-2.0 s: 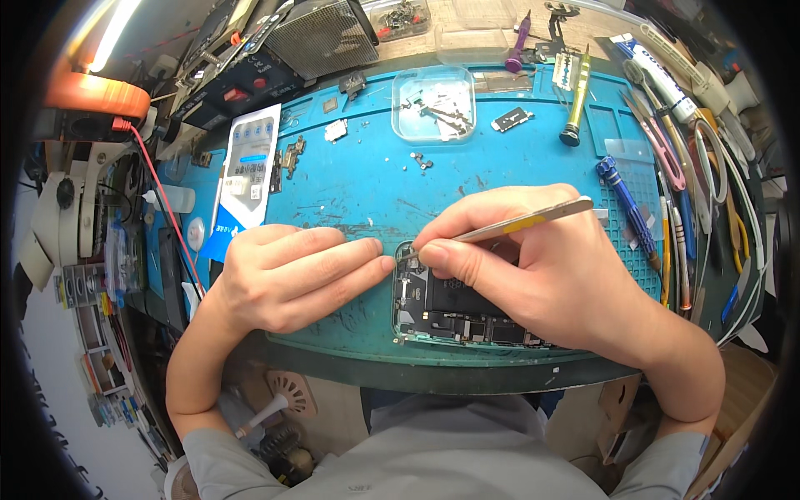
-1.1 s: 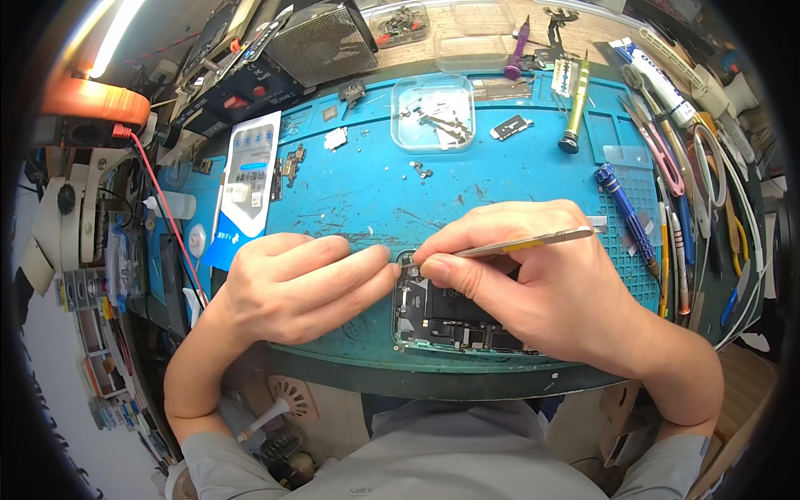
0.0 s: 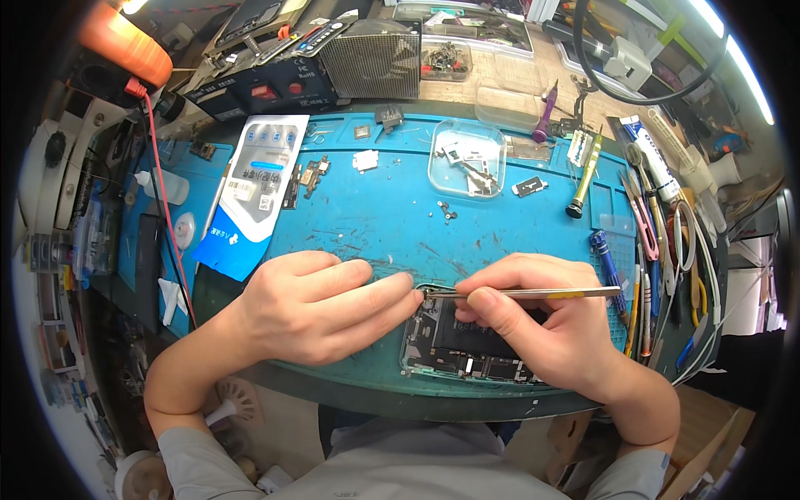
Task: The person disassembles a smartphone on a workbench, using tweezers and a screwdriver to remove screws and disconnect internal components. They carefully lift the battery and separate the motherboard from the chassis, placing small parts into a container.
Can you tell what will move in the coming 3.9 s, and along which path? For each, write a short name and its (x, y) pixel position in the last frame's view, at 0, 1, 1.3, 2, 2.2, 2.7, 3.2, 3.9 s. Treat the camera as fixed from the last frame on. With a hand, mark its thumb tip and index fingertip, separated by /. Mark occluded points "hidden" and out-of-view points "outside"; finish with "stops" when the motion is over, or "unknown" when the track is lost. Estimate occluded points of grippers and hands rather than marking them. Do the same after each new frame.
metal tweezers with yellow label: (525, 294) (529, 298) (530, 299) (532, 302) (532, 299) (529, 302) (533, 304) (521, 316)
right hand: (468, 297)/(461, 291) (471, 305)/(464, 294) (471, 305)/(467, 295) (479, 304)/(471, 298) (476, 305)/(470, 293) (472, 307)/(467, 296) (473, 309)/(467, 296) (462, 317)/(457, 302)

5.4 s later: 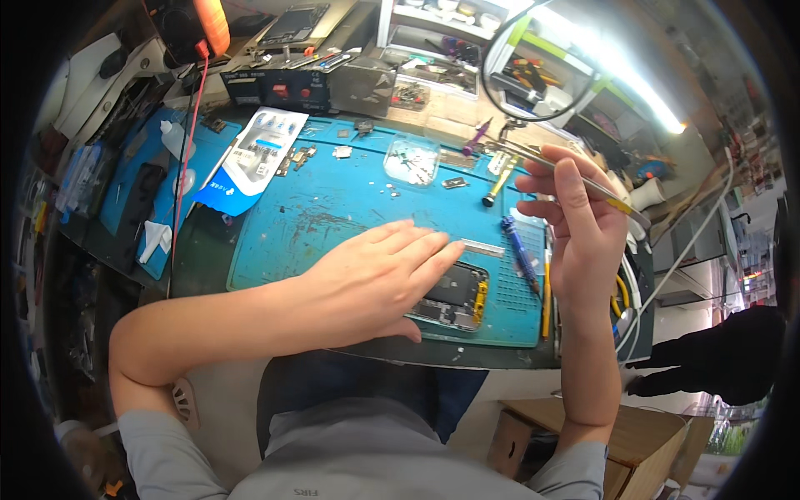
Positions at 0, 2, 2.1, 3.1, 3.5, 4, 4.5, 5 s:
metal tweezers with yellow label: (572, 177) hidden hidden (529, 245) stops
opened smartphone: (438, 292) (362, 287) (364, 287) (362, 277) stops
left hand: (409, 332)/(450, 248) (320, 342)/(322, 233) (319, 340)/(324, 230) (398, 323)/(402, 290) (399, 324)/(401, 293) stops
right hand: (564, 162)/(537, 150) (417, 194)/(410, 185) (426, 190)/(418, 181) (452, 315)/(442, 290) (451, 312)/(443, 291) (453, 317)/(442, 293) (452, 316)/(442, 290) (454, 327)/(439, 295)

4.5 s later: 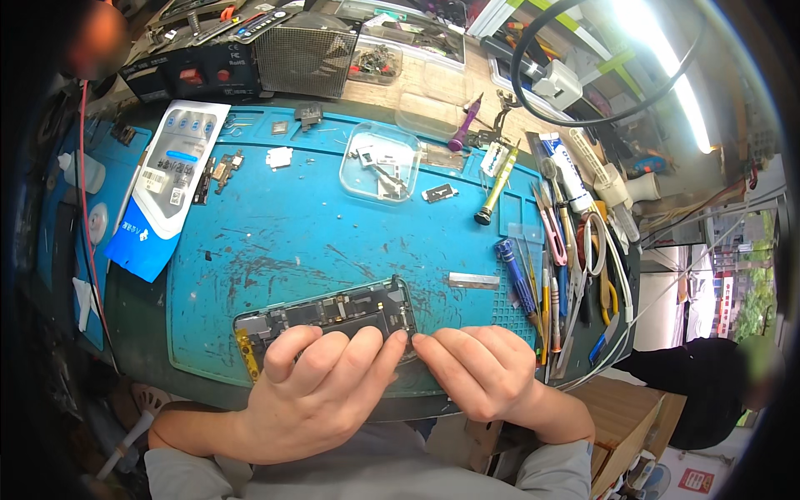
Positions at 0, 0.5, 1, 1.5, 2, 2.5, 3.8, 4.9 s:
right hand: (438, 352)/(426, 330) (440, 364)/(423, 338) (436, 363)/(419, 338) (434, 361)/(420, 338) (432, 355)/(420, 339) (441, 360)/(425, 340) (456, 337)/(439, 321) (543, 270)/(540, 251)

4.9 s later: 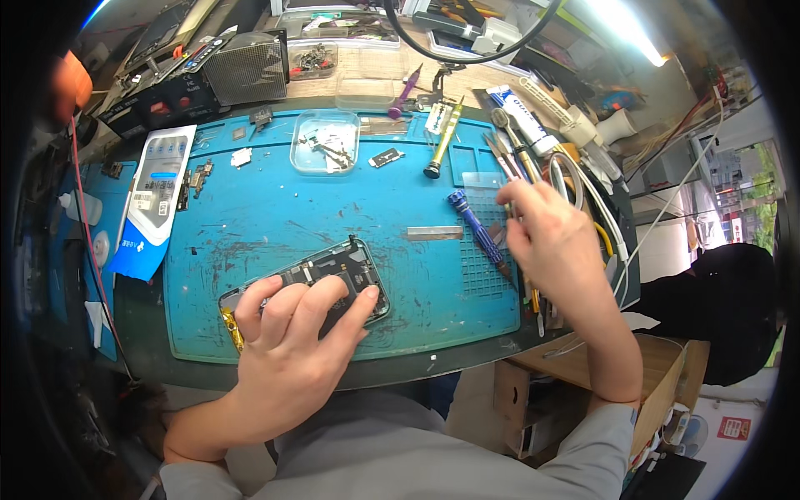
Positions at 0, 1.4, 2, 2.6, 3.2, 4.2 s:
metal tweezers with yellow label: hidden (457, 364) (445, 374) (430, 375) stops
opened smartphone: (304, 297) (305, 310) stops
left hand: (344, 338)/(361, 301) (348, 348)/(359, 312) (344, 344)/(358, 321) stops
right hand: (518, 219)/(509, 200) (388, 351)/(397, 322) (390, 350)/(395, 321) (388, 355)/(391, 325) stops

